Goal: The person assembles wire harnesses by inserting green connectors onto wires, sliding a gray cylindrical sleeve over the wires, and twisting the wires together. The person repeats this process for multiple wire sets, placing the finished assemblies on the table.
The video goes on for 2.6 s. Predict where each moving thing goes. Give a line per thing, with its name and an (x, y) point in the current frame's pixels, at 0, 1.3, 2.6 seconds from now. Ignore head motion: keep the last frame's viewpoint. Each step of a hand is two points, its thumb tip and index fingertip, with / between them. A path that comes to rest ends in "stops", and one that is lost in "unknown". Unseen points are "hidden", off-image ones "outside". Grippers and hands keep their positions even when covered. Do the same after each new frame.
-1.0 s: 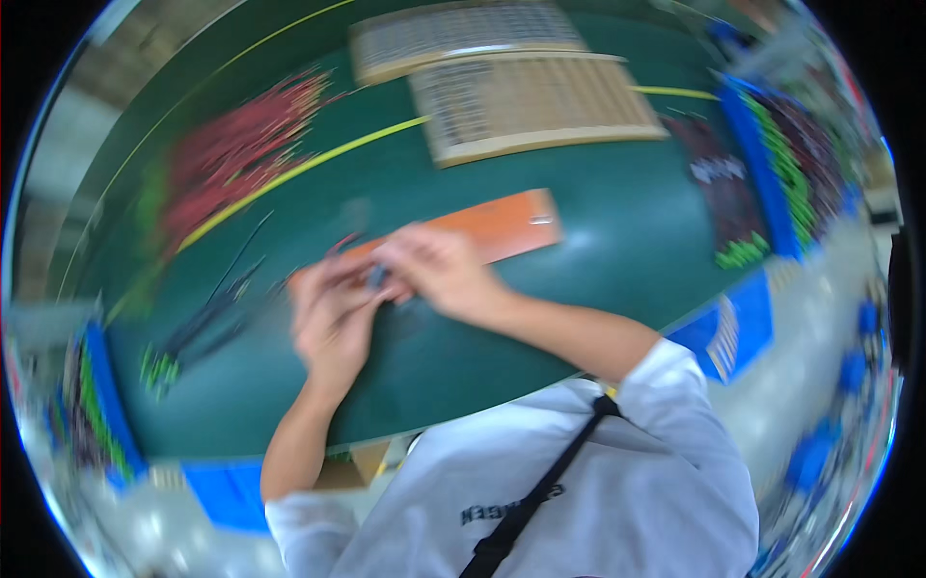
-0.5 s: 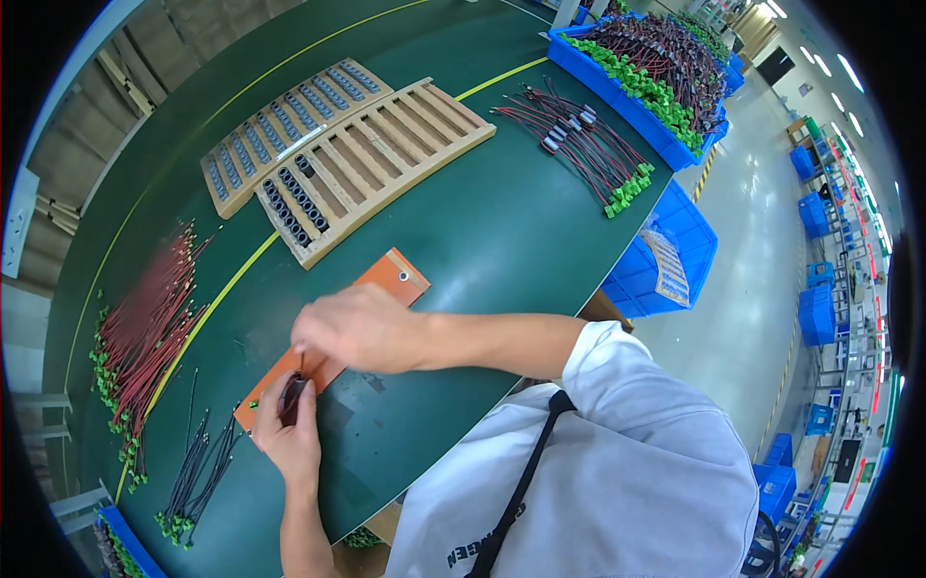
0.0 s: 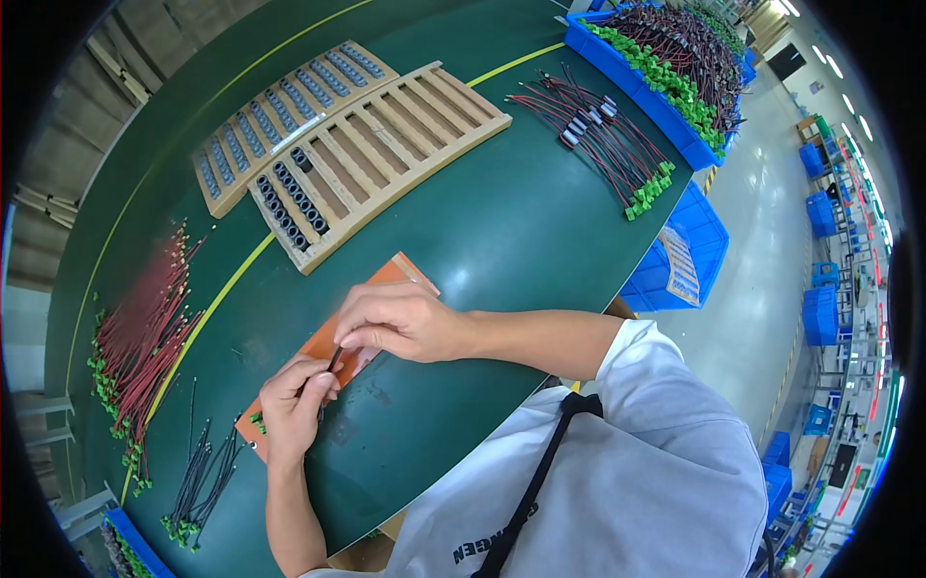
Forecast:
left hand: (332, 376)/(335, 368) (319, 370)/(316, 354) (314, 381)/(298, 373)
right hand: (351, 344)/(346, 337) (337, 341)/(352, 333) (368, 314)/(382, 311)

